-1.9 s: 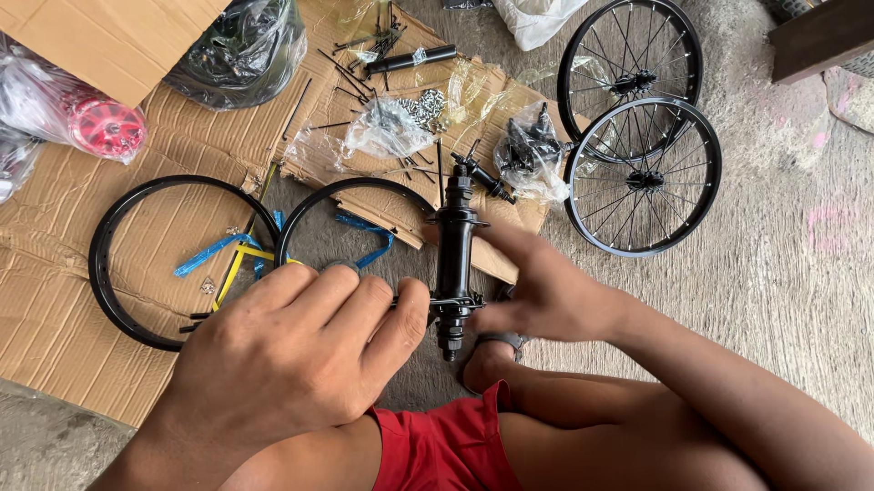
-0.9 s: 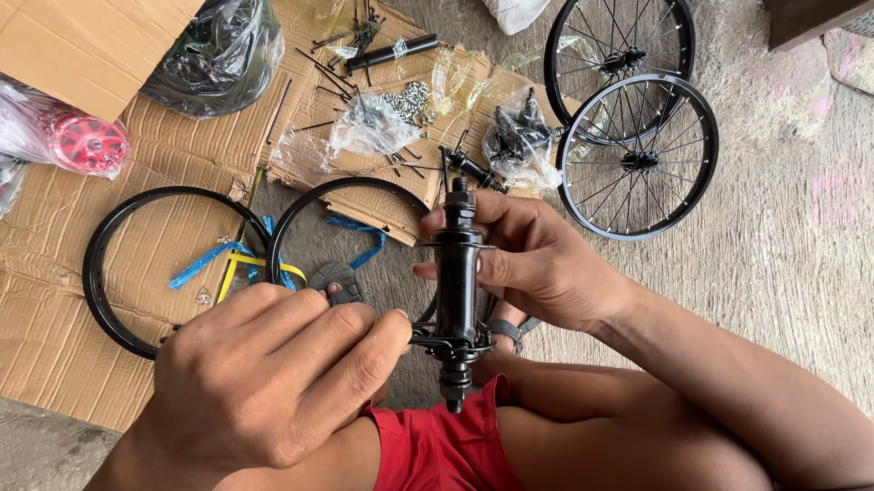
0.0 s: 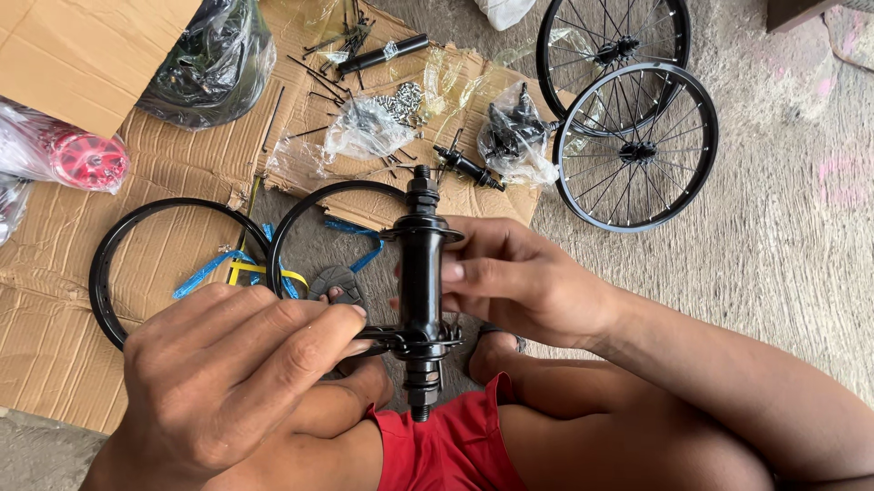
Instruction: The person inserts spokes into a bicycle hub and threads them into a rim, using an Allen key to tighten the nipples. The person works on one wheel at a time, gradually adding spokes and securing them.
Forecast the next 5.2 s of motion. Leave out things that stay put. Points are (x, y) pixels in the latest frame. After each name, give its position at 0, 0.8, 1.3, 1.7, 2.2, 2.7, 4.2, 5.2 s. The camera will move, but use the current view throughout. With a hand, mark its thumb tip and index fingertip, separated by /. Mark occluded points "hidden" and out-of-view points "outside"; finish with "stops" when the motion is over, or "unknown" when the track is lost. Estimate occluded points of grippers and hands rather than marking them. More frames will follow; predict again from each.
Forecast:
black bicycle hub with spokes: (421, 289) (423, 291) (423, 289) (416, 280) (397, 241) (414, 246) (418, 246) (427, 249)
thin black spoke: hidden (442, 390) (466, 402) (466, 397) hidden hidden (449, 222) hidden
left hand: (387, 364)/(350, 301) (383, 364)/(355, 308) (378, 364)/(350, 308) (376, 367)/(348, 291) (363, 352)/(332, 282) (361, 351)/(348, 276) (352, 343)/(352, 277) (327, 327)/(349, 275)
right hand: (452, 280)/(425, 276) (454, 281)/(410, 276) (441, 285)/(401, 275) (441, 294)/(402, 286) (477, 418)/(475, 379) (481, 417)/(421, 376) (468, 416)/(432, 380) (469, 335)/(448, 221)

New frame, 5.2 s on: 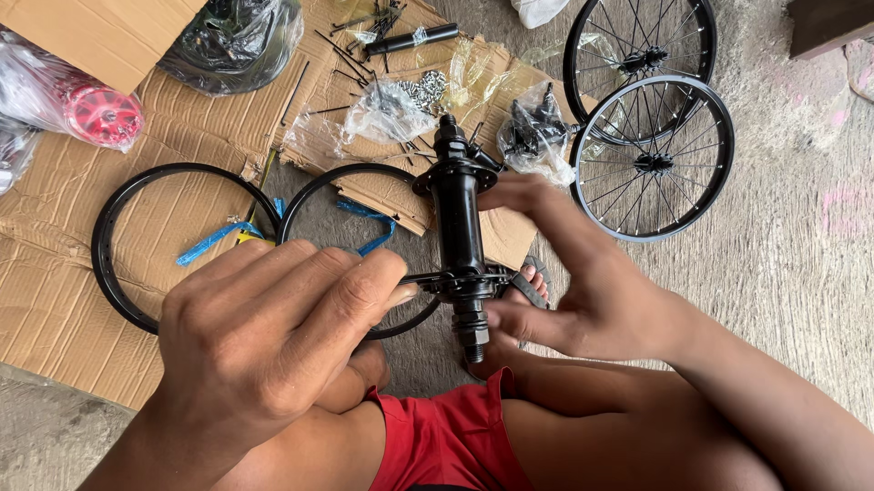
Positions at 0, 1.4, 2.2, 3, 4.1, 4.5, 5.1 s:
black bicycle hub with spokes: (459, 229) (464, 268) (462, 267) (466, 268) (467, 261) (463, 262) (466, 278)
left hand: (354, 297)/(386, 244) (423, 282)/(413, 265) (419, 276)/(412, 268) (419, 279)/(407, 282) (418, 268)/(421, 262) (418, 269)/(405, 270) (431, 288)/(418, 281)
right hand: (487, 321)/(480, 204) (519, 283)/(526, 310) (524, 287)/(520, 309) (526, 294)/(532, 320) (528, 298)/(514, 303) (519, 287)/(515, 307) (513, 298)/(512, 319)

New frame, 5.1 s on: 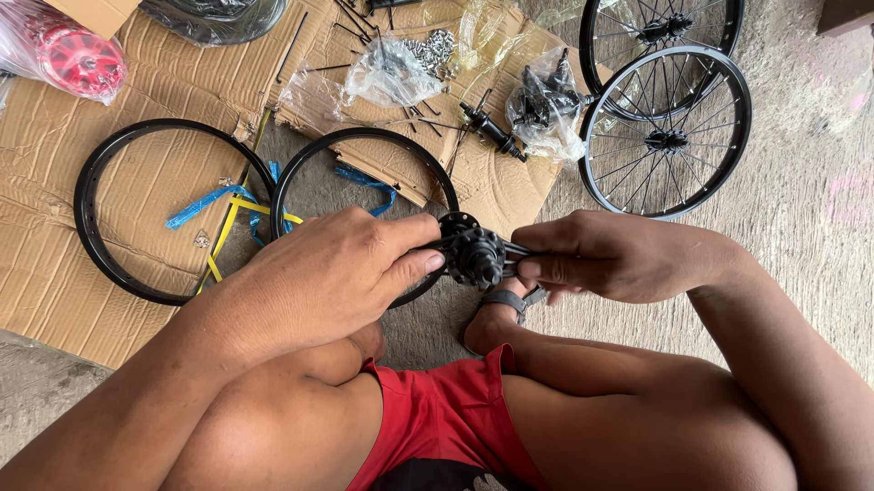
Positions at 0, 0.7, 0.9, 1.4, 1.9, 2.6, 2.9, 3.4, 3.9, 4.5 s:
black bicycle hub with spokes: (471, 251) (472, 288) (469, 275) (471, 263) (459, 259) (471, 259) (475, 274) (473, 302) (467, 277) (458, 283)
left hand: (435, 260)/(421, 253) (430, 300)/(430, 308) (424, 279)/(423, 283) (444, 270)/(434, 284) (431, 270)/(418, 292) (430, 282)/(418, 266) (423, 287)/(412, 302) (446, 330)/(424, 330) (440, 301)/(422, 308) (438, 301)/(411, 313)
right hand: (520, 273)/(515, 295) (501, 298)/(501, 301) (505, 284)/(506, 286) (513, 280)/(500, 268) (504, 281)/(517, 270) (520, 267)/(529, 275) (517, 281)/(522, 281) (519, 301)/(490, 298) (499, 302)/(483, 297) (494, 295)/(505, 304)

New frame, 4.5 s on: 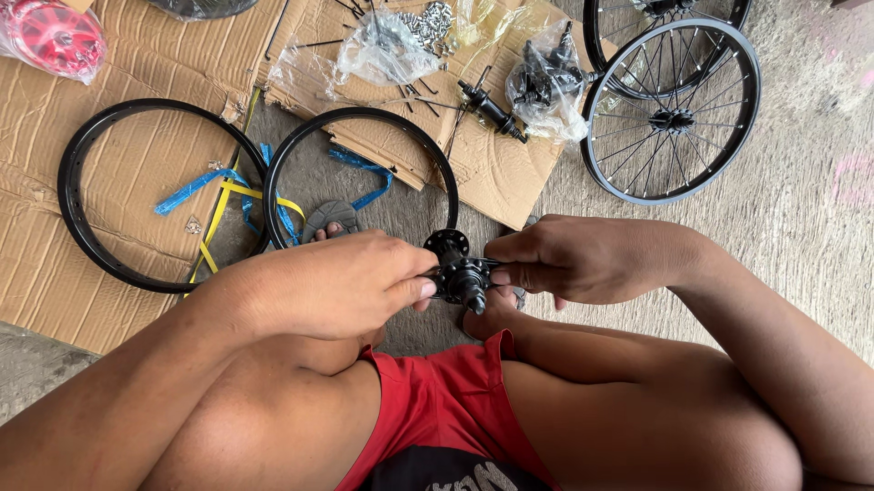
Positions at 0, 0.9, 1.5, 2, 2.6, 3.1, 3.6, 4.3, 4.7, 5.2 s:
black bicycle hub with spokes: (457, 269) (463, 200) (482, 131) (469, 181) (416, 168) (277, 163) (324, 199) (344, 203) (374, 179) (382, 183)
thin black spoke: (438, 104) (438, 104) (438, 104) (438, 104) (438, 104) (438, 104) (438, 104) (437, 105) (416, 106) (396, 56)
left hand: (437, 288)/(410, 300) (402, 234)/(406, 224) (392, 189)/(397, 178) (500, 259)/(471, 156) (439, 180)/(421, 116) (286, 186)/(288, 111) (329, 223)/(330, 165) (359, 213)/(353, 178) (392, 198)/(386, 172) (398, 198)/(385, 171)
right hand: (494, 281)/(505, 290) (509, 246)/(516, 245) (544, 178)/(530, 169) (542, 187)/(531, 169) (496, 206)/(488, 111) (589, 201)/(596, 140) (515, 182)/(517, 158) (460, 128)/(459, 120) (510, 117)/(501, 107) (476, 161)/(479, 159)

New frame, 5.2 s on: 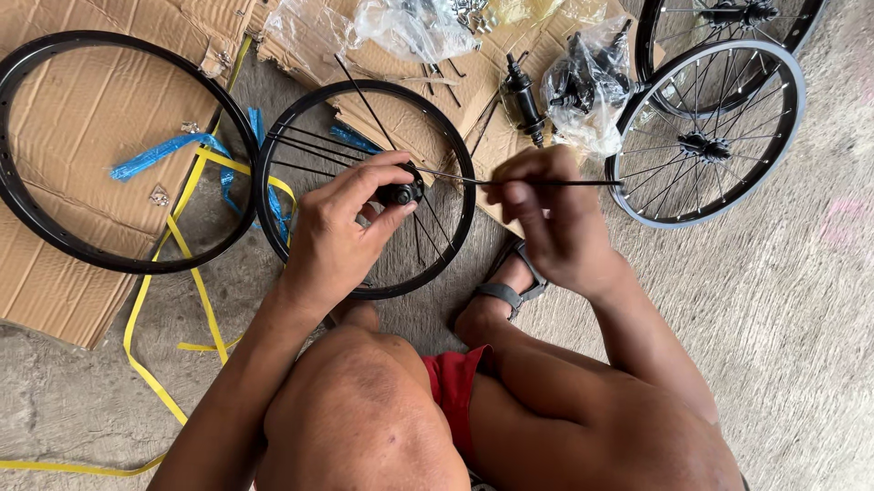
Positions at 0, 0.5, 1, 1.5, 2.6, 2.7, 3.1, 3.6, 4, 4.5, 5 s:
black bicycle hub with spokes: (397, 190) (409, 198) (395, 187) (376, 193) (418, 198) (419, 198) (408, 195) (390, 189) (364, 186) (374, 186) (376, 181)
thin black spoke: (546, 183) (472, 202) hidden hidden hidden hidden hidden hidden hidden hidden hidden
thin black spoke: hidden hidden hidden (448, 152) (458, 211) (458, 209) hidden hidden hidden hidden hidden
thin black spoke: hidden hidden hidden hidden hidden hidden hidden hidden (431, 161) (405, 177) hidden
left hand: (412, 207)/(403, 177) (421, 216)/(414, 186) (403, 207)/(401, 178) (375, 208)/(380, 180) (416, 217)/(423, 191) (414, 219)/(422, 192) (403, 210)/(407, 184) (393, 207)/(385, 183) (374, 201)/(352, 186) (383, 200)/(366, 180) (381, 196)/(367, 172)
right hand: (512, 185)/(514, 180) (442, 219)/(449, 197) (508, 144)/(512, 127) (485, 152)/(480, 143) (455, 227)/(462, 210) (453, 228)/(456, 207) (446, 199)/(442, 154) (473, 136)/(474, 108) (470, 160)/(457, 147) (398, 222)/(410, 207) (426, 211)/(430, 202)

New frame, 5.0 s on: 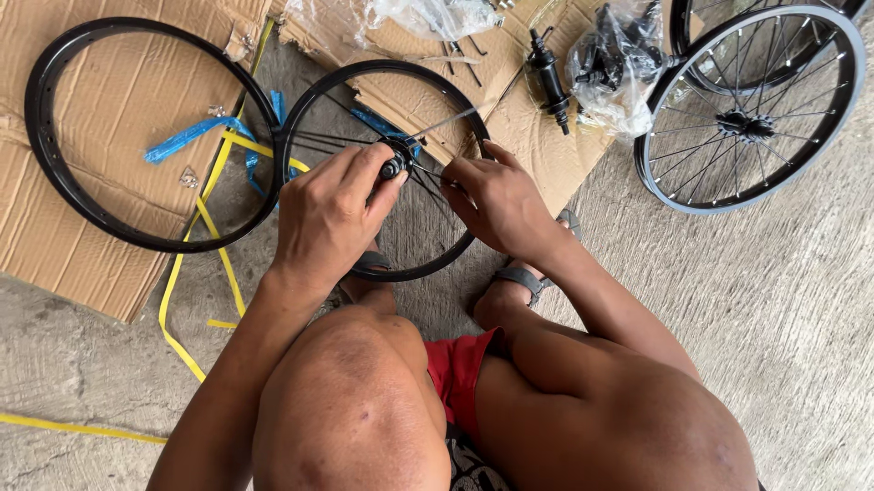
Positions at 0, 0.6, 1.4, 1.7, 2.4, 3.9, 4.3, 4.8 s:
black bicycle hub with spokes: (393, 161) (393, 157) (378, 147) (381, 153) (386, 168) (387, 170) (386, 168) (389, 180)
bare black bicycle hub: (550, 79) (550, 79) (550, 79) (550, 79) (550, 79) (559, 57) (561, 57) (563, 71)
left hand: (398, 176)/(384, 152) (398, 172)/(384, 152) (372, 162)/(369, 133) (377, 167)/(376, 137) (380, 187)/(386, 158) (385, 190)/(382, 166) (379, 194)/(388, 165) (396, 208)/(393, 181)
right hand: (444, 193)/(449, 184) (431, 210)/(440, 201) (430, 193)/(444, 186) (424, 181)/(440, 179) (496, 124)/(498, 110) (522, 105)/(518, 63) (526, 122)/(512, 70) (540, 107)/(551, 59)

